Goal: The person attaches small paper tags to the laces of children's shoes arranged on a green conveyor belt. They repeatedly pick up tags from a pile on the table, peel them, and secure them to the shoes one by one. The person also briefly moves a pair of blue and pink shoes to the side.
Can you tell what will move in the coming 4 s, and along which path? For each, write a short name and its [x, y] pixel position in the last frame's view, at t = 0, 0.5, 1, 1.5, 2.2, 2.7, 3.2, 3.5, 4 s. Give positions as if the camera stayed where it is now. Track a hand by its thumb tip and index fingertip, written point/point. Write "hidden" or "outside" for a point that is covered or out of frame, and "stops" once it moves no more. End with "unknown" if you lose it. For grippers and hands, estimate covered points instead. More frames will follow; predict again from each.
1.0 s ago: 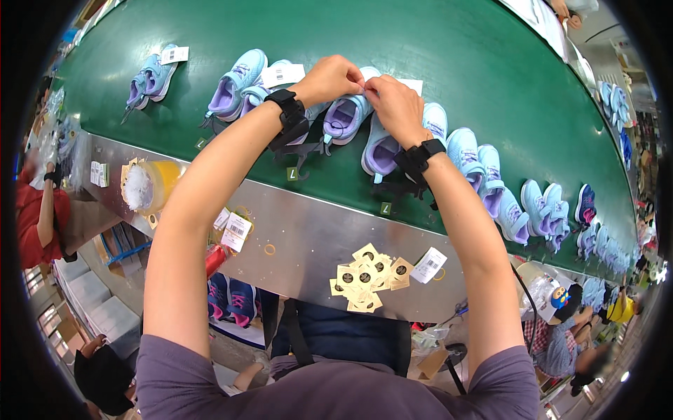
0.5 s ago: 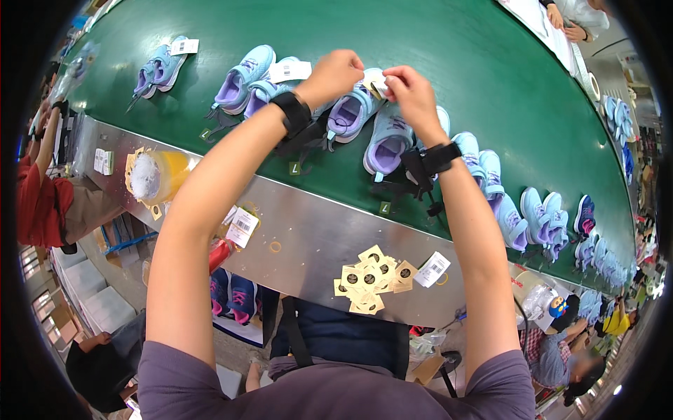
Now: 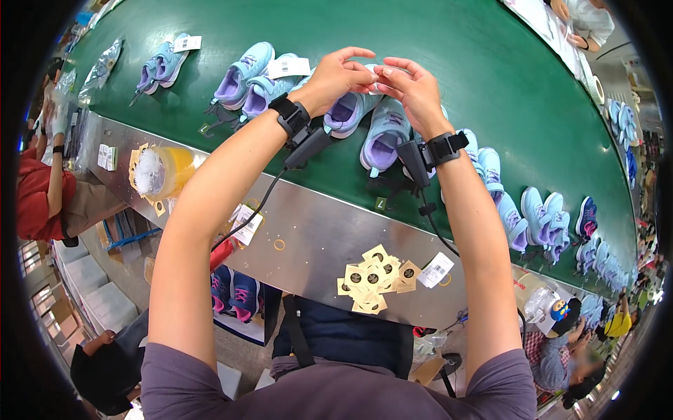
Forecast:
white barcode tag: [373, 72] [366, 71] [390, 80] [371, 79] stops
white barcode tag: [436, 270] [436, 270] [436, 270] [436, 270] [436, 270] [436, 270] [442, 267] [446, 275] [468, 295]
yellow paper tag with black circle: hidden hidden hidden hidden hidden hidden [354, 265] [365, 261] [468, 267]
light blue and purple shoe: [384, 136] [384, 136] [384, 136] [392, 120] [362, 109] [484, 184] [468, 184] stops
light blue and purple shoe: [449, 136] [449, 136] [449, 136] [421, 140] [394, 133] [502, 194] [493, 183] stops
light blue and purple shoe: [471, 155] [471, 155] [471, 155] [471, 155] [444, 174] [513, 209] [499, 186] stops
light blue and purple shoe: [490, 173] [490, 173] [490, 173] [490, 173] [485, 193] [527, 230] [517, 215] stops
light blue and purple shoe: [513, 223] [513, 223] [513, 223] [504, 204] [538, 218] stops
light blue and purple shoe: hidden hidden hidden [529, 203] [545, 221] stops
left hand: [374, 74]/[372, 58] [367, 72]/[364, 59] [364, 79]/[376, 58] [390, 148]/[376, 133] [350, 130]/[354, 115] [472, 204]/[487, 187] [352, 267]/[352, 255] [364, 254]/[360, 254] [466, 274]/[469, 258]
right hand: [388, 67]/[384, 62] [372, 69]/[375, 59] [429, 105]/[427, 90] [514, 221]/[517, 221] [438, 190]/[447, 171] [495, 236]/[512, 228] [440, 263]/[446, 268] [447, 269]/[448, 265] [466, 288]/[477, 275]

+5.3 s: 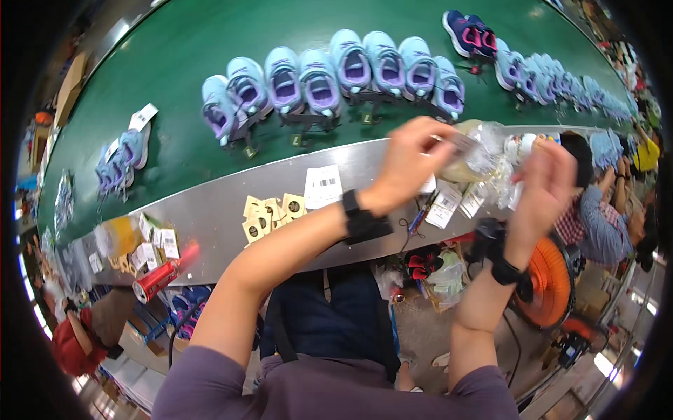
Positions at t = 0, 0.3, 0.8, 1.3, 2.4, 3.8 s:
white barcode tag: [459, 143] [361, 131] [295, 114] [273, 80] [257, 34] [226, 58]
left hand: [446, 147]/[451, 134] [354, 131]/[348, 116] [297, 130]/[294, 117] [264, 77]/[258, 71] [238, 71]/[239, 72] [227, 61]/[226, 54]
right hand: [535, 152]/[536, 142] [381, 139]/[381, 114] [319, 113]/[310, 99] [274, 39]/[273, 36] [247, 66]/[249, 67] [230, 52]/[234, 47]

